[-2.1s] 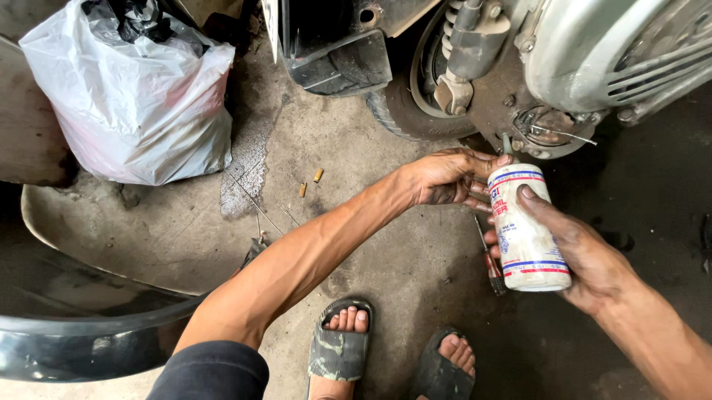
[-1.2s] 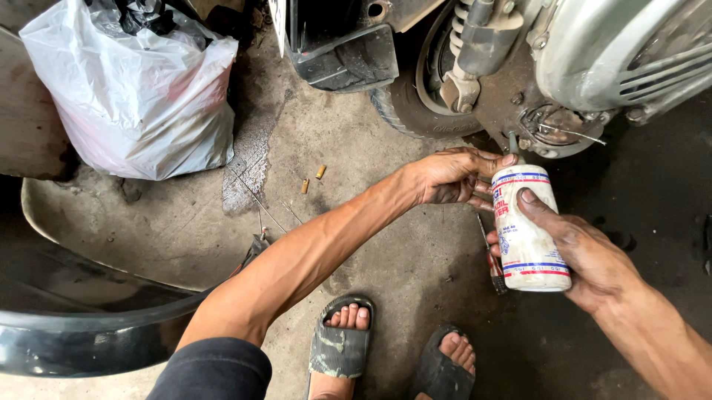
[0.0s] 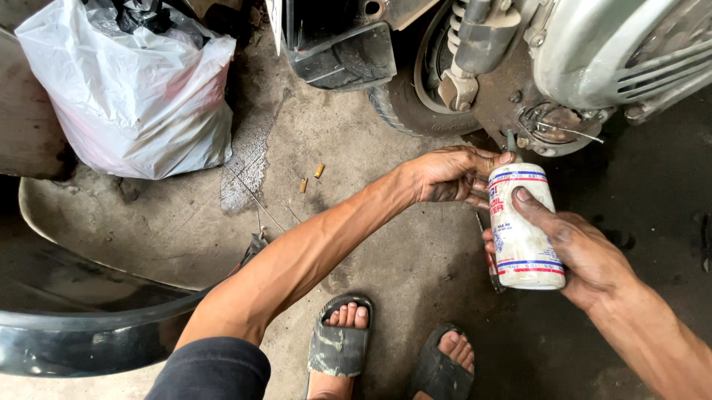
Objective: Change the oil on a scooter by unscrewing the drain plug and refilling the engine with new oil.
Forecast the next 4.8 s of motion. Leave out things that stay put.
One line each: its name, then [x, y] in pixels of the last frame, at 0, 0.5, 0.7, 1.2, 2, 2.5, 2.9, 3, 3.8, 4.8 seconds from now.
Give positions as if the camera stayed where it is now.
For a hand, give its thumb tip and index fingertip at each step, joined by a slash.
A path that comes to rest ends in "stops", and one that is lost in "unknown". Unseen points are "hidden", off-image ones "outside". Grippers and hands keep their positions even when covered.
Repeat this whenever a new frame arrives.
right hand: [515, 195]/[491, 215] [515, 195]/[490, 214] [514, 195]/[491, 215] [514, 196]/[490, 215] [515, 196]/[491, 216] [513, 196]/[492, 216] [514, 197]/[491, 215] [513, 197]/[490, 216] [519, 192]/[492, 210] [496, 221]/[492, 220]

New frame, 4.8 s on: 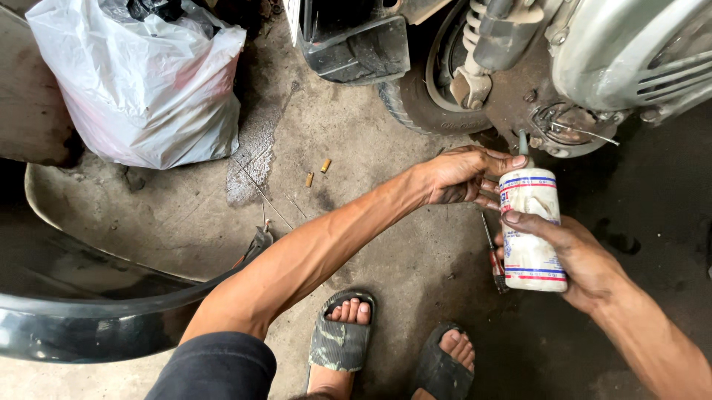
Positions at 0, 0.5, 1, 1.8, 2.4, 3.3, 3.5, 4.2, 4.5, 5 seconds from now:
left hand: [525, 163]/[526, 170] [530, 162]/[523, 176] [531, 165]/[531, 175] [529, 152]/[516, 168] [528, 152]/[505, 165] [528, 152]/[517, 166] [530, 152]/[508, 167] [530, 150]/[511, 167] [531, 151]/[524, 168] [530, 153]/[514, 168]
right hand: [508, 220]/[503, 219] [507, 220]/[500, 221] [512, 227]/[506, 226] [545, 212]/[513, 204] [543, 212]/[509, 202] [531, 207]/[512, 210] [529, 208]/[512, 209] [536, 203]/[514, 199] [537, 203]/[516, 198] [527, 208]/[510, 202]

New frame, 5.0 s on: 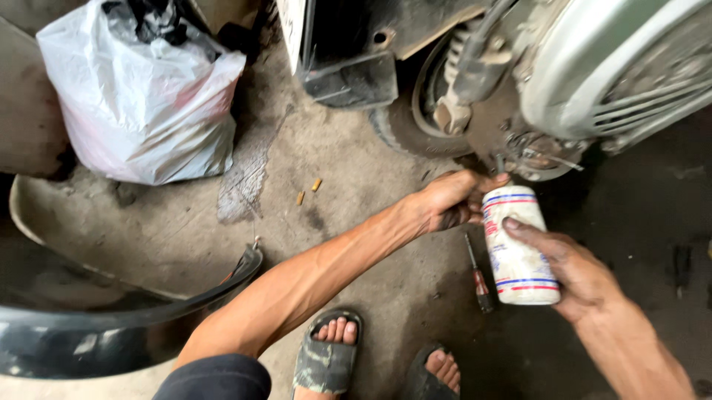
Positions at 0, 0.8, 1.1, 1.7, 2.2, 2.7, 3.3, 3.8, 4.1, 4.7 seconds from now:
right hand: [507, 228]/[491, 222] [504, 226]/[492, 235] [512, 223]/[494, 232] [514, 222]/[496, 228] [510, 224]/[496, 226] [518, 221]/[500, 221] [511, 225]/[495, 231] [509, 223]/[492, 227] [525, 226]/[512, 240] [527, 228]/[506, 226]

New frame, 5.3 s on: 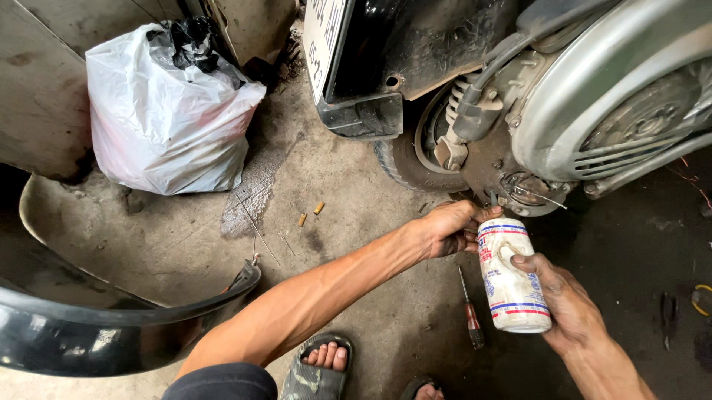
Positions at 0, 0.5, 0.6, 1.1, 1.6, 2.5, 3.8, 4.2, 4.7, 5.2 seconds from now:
left hand: [504, 209]/[492, 223] [504, 209]/[488, 221] [504, 209]/[495, 223] [504, 209]/[496, 222] [504, 210]/[493, 223] [505, 210]/[495, 225] [503, 210]/[497, 224] [504, 209]/[492, 223] [500, 259]/[491, 264] [502, 256]/[492, 282]
right hand: [517, 260]/[499, 257] [516, 261]/[499, 257] [516, 260]/[499, 257] [515, 259]/[498, 257] [519, 263]/[497, 258] [510, 251]/[482, 257] [495, 257]/[485, 253] [496, 257]/[491, 258] [510, 248]/[486, 258] [519, 264]/[506, 264]

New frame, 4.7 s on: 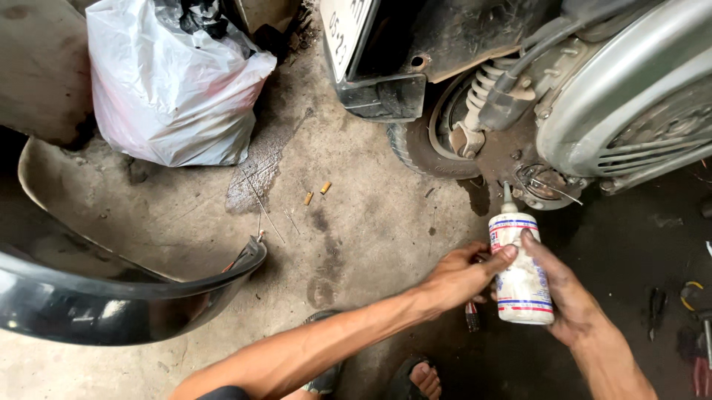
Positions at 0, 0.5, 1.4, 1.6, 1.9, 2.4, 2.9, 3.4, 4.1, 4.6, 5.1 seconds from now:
left hand: [516, 251]/[501, 253] [517, 248]/[503, 272] [521, 251]/[511, 268] [524, 250]/[515, 270] [527, 252]/[528, 268] [534, 250]/[521, 269] [530, 248]/[518, 265] [526, 249]/[510, 265] [528, 248]/[507, 265] [524, 250]/[505, 265] [528, 245]/[513, 265]
right hand: [522, 239]/[495, 246] [528, 255]/[514, 254] [527, 257]/[513, 253] [528, 258]/[516, 261] [526, 258]/[518, 262] [524, 251]/[503, 257] [524, 249]/[505, 256] [527, 247]/[507, 253] [533, 243]/[510, 256] [530, 238]/[505, 248] [532, 244]/[506, 246]

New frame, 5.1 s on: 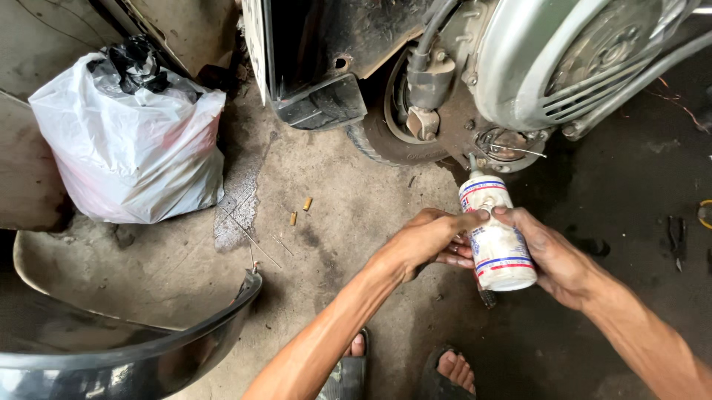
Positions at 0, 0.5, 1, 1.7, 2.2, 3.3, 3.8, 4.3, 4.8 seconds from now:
left hand: [489, 215]/[485, 237] [482, 220]/[478, 230] [483, 214]/[480, 229] [483, 213]/[479, 227] [481, 213]/[479, 228] [482, 214]/[477, 229] [479, 218]/[472, 228] [475, 213]/[475, 247] [476, 203]/[470, 237]

